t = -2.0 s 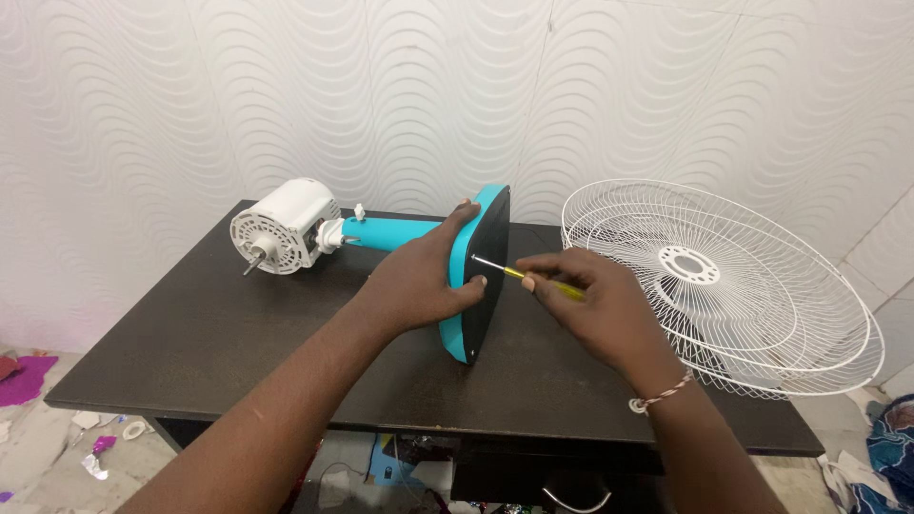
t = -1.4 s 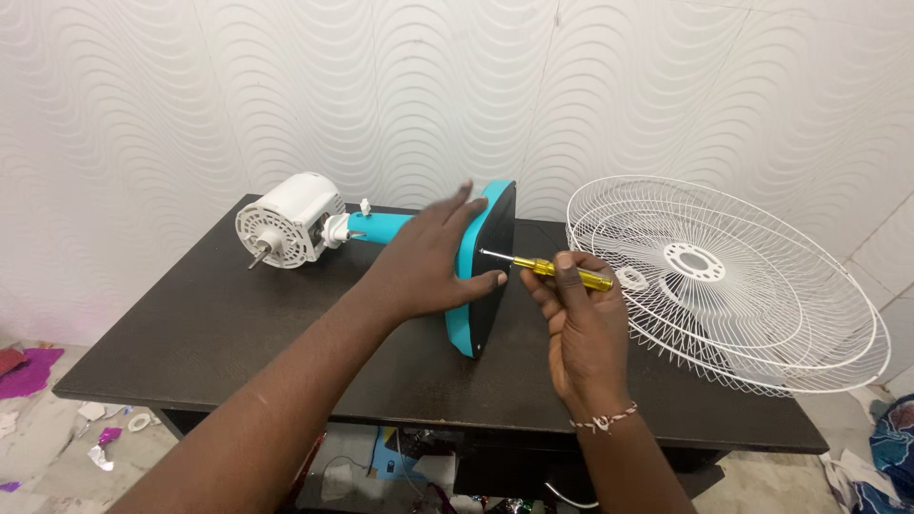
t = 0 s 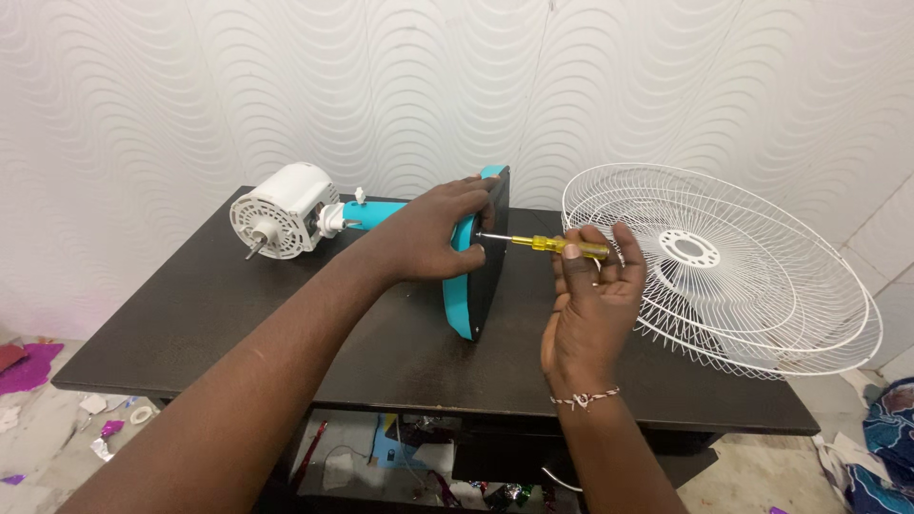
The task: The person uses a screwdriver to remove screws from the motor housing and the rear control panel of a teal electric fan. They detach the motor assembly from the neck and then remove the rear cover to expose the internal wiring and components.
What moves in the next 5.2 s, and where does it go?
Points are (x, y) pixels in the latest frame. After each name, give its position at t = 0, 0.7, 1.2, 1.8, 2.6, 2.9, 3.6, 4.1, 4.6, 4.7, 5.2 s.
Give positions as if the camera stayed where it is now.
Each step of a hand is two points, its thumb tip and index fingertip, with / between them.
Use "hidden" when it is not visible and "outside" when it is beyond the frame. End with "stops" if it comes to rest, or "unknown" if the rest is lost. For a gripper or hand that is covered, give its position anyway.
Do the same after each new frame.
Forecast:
yellow screwdriver: (546, 244) (546, 244) (546, 244) (547, 248) (541, 286) (540, 288) (538, 290) (536, 293) stops
teal fan body with white motor: (393, 216) (390, 213) (391, 214) (389, 214) (387, 214) (388, 211) (389, 211) (397, 215) (419, 216) stops
small silver screw: (478, 234) (481, 232) (477, 233) (476, 238) hidden hidden hidden hidden hidden hidden (354, 312)
left hand: (475, 256)/(476, 231) (474, 256)/(470, 238) (478, 256)/(479, 234) (478, 251)/(479, 236) (488, 244)/(484, 215) (493, 245)/(475, 229) (471, 228)/(475, 226) (513, 254)/(496, 231) (391, 277)/(384, 274) (373, 302)/(370, 296) (354, 290)/(348, 271)
right hand: (570, 250)/(611, 227) (572, 253)/(602, 234) (583, 253)/(610, 228) (580, 255)/(604, 233) (569, 286)/(576, 272) (567, 291)/(574, 277) stops

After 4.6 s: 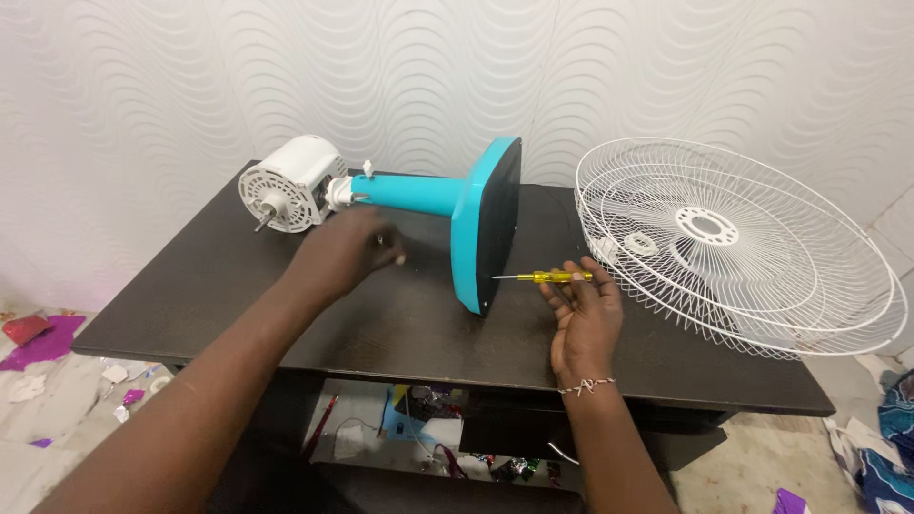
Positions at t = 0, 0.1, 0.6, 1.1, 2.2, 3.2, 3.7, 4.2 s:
yellow screwdriver: (547, 277) (547, 278) (545, 280) (552, 272) (550, 257) (545, 261) (534, 264) (534, 268)
teal fan body with white motor: (426, 196) (426, 196) (426, 196) (426, 196) (433, 226) (433, 225) (426, 225) (417, 228)
small silver screw: (516, 227) (516, 227) (516, 227) (516, 227) (516, 227) (510, 241) (512, 244) (506, 251)
left hand: (399, 255)/(392, 252) (381, 280)/(379, 274) (362, 268)/(356, 249) (442, 146)/(438, 139) (495, 189)/(514, 146) (497, 189)/(518, 150) (495, 192)/(519, 148) (491, 198)/(517, 155)
right hand: (576, 275)/(582, 260) (577, 275)/(583, 261) (576, 275)/(583, 261) (581, 272)/(590, 260) (579, 254)/(569, 260) (571, 251)/(555, 262) (539, 264)/(534, 275) (538, 275)/(536, 260)

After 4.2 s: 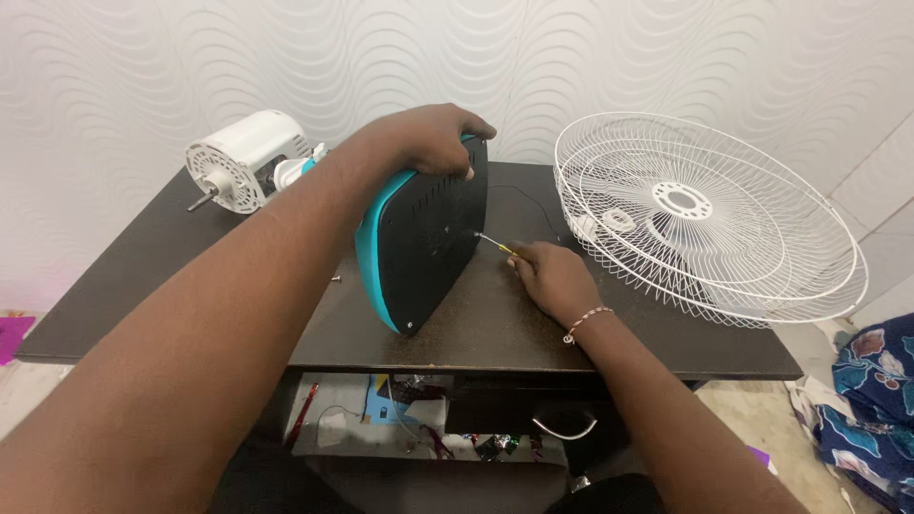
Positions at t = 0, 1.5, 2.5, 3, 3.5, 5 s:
yellow screwdriver: (508, 251) (513, 246) (509, 242) (509, 243) (508, 243) (508, 226)
right hand: (513, 259)/(511, 243) (509, 250)/(523, 253) (514, 251)/(515, 245) (514, 247)/(511, 239) (515, 248)/(514, 240) (485, 229)/(484, 233)

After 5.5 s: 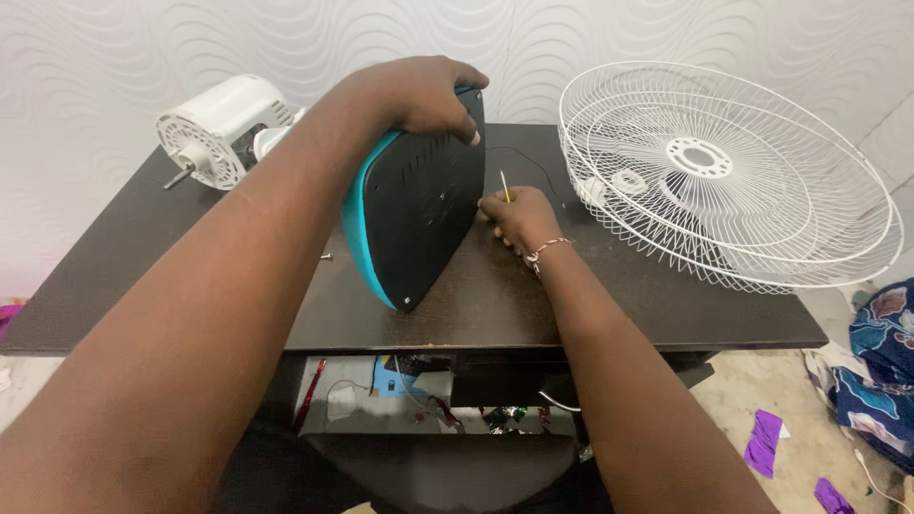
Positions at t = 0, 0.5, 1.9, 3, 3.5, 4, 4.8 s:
yellow screwdriver: (507, 196) (509, 191) (512, 189) (514, 192) (514, 190) (513, 190) (532, 144)
left hand: (466, 146)/(478, 74) (464, 144)/(476, 77) (486, 134)/(479, 73) (485, 138)/(478, 76) (483, 139)/(478, 76) (483, 137)/(478, 76) (489, 120)/(496, 110)
right hand: (482, 201)/(486, 216) (485, 193)/(489, 213) (482, 195)/(488, 208) (481, 200)/(490, 205) (486, 204)/(491, 198) (491, 190)/(499, 203) (508, 123)/(499, 144)

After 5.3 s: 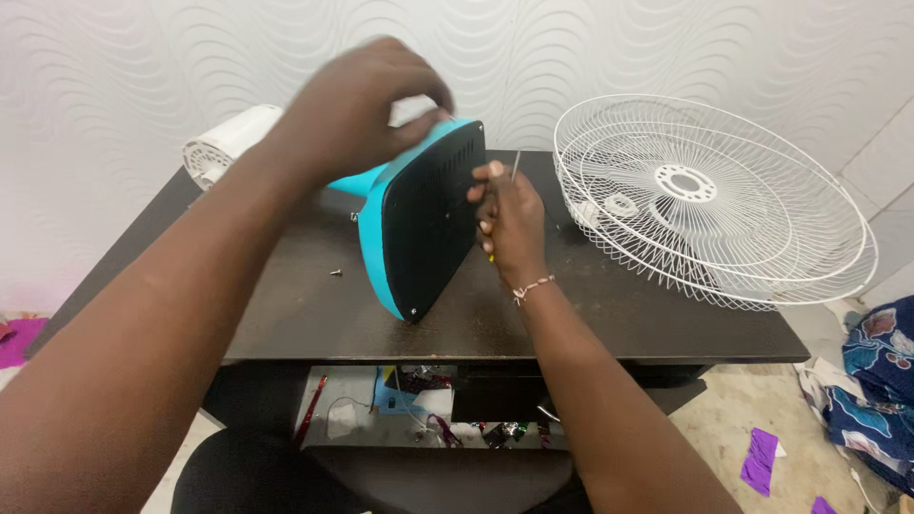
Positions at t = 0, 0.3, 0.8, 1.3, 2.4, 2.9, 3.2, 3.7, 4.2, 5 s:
yellow screwdriver: (510, 183) (508, 212) (496, 219) (497, 219) (494, 211) (489, 214) (496, 216) (525, 235) (532, 240) (520, 242)
teal fan body with white motor: (374, 186) (374, 186) (374, 186) (374, 186) (390, 151) stops
small silver screw: (413, 311) (413, 311) (413, 311) (413, 311) (413, 311) (413, 311) (413, 311) (413, 311) (413, 311) (465, 235)
left hand: (439, 118)/(440, 109) (300, 176)/(302, 165) (304, 275)/(308, 267) (331, 227)/(321, 177) (465, 226)/(424, 121) (470, 260)/(423, 192) (463, 241)/(417, 179) (466, 233)/(421, 171) (465, 249)/(430, 180) (463, 248)/(429, 181)
right hand: (494, 167)/(478, 180) (486, 201)/(478, 211) (471, 215)/(466, 223) (483, 215)/(473, 214) (490, 222)/(494, 194) (480, 230)/(502, 199) (492, 230)/(500, 213) (540, 252)/(561, 235) (552, 236)/(549, 236) (536, 232)/(539, 237)

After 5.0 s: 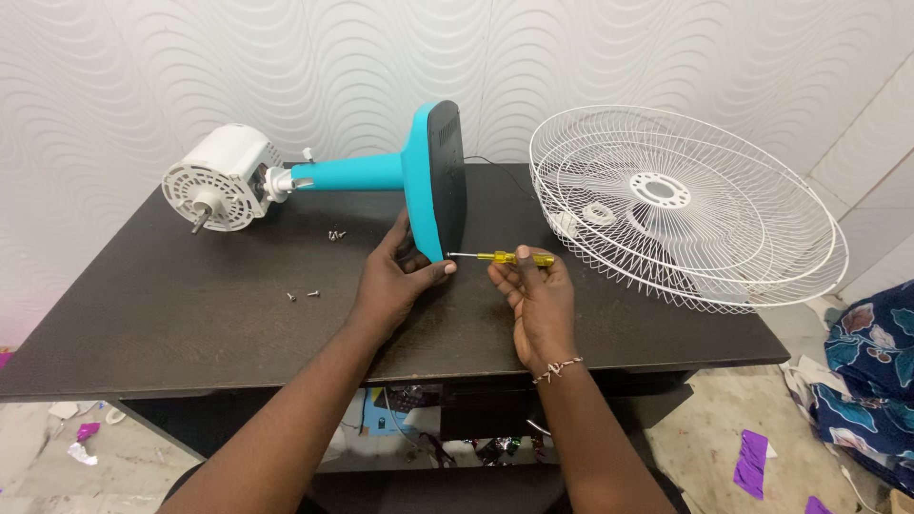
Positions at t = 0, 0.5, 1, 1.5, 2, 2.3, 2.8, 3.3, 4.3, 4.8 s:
right hand: (520, 247)/(523, 251) (519, 244)/(520, 254) (516, 247)/(521, 249) (514, 252)/(532, 234) (519, 248)/(537, 229) (518, 251)/(535, 225) (515, 242)/(537, 217) (524, 242)/(541, 221) stops

